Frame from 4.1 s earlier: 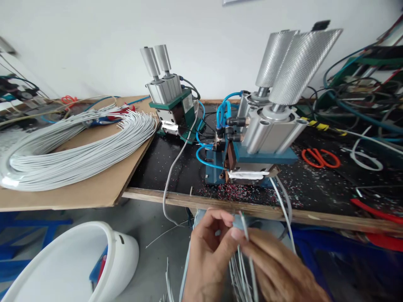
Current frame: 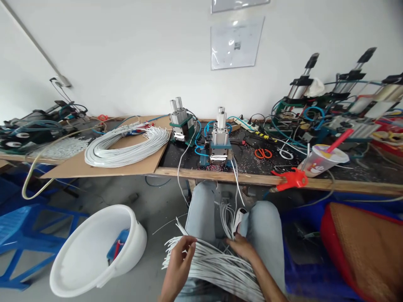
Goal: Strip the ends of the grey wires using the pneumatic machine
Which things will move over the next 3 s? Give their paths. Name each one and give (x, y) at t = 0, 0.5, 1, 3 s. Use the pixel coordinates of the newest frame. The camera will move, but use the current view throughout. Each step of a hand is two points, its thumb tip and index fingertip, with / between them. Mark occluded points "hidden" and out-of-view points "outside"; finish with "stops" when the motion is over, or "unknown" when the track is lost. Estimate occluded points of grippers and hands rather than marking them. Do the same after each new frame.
bundle of grey wires: hidden (219, 253) (216, 254) (201, 263)
left hand: (196, 247)/(199, 240) (210, 230)/(212, 230) (206, 230)/(209, 229) (161, 277)/(164, 270)

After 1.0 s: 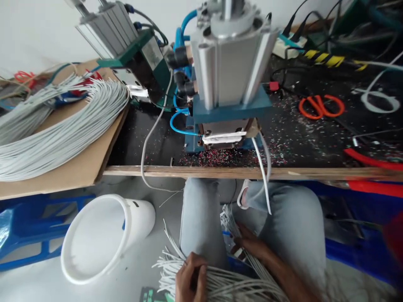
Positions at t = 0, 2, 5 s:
bundle of grey wires: (224, 284) (203, 289) outside
left hand: (205, 270)/(209, 268) outside outside
right hand: (235, 235)/(233, 230) (195, 299)/(202, 288) outside/(192, 292)

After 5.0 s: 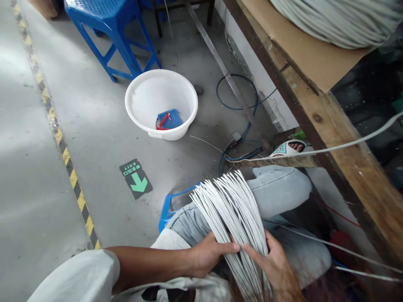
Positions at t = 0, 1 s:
left hand: (240, 252)/(244, 232) (216, 239)/(222, 243)
right hand: (251, 241)/(251, 225) (258, 234)/(254, 227)

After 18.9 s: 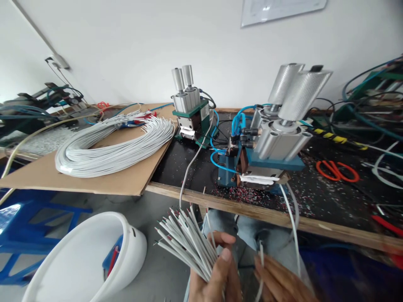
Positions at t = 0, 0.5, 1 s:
bundle of grey wires: hidden (208, 256) (209, 269)

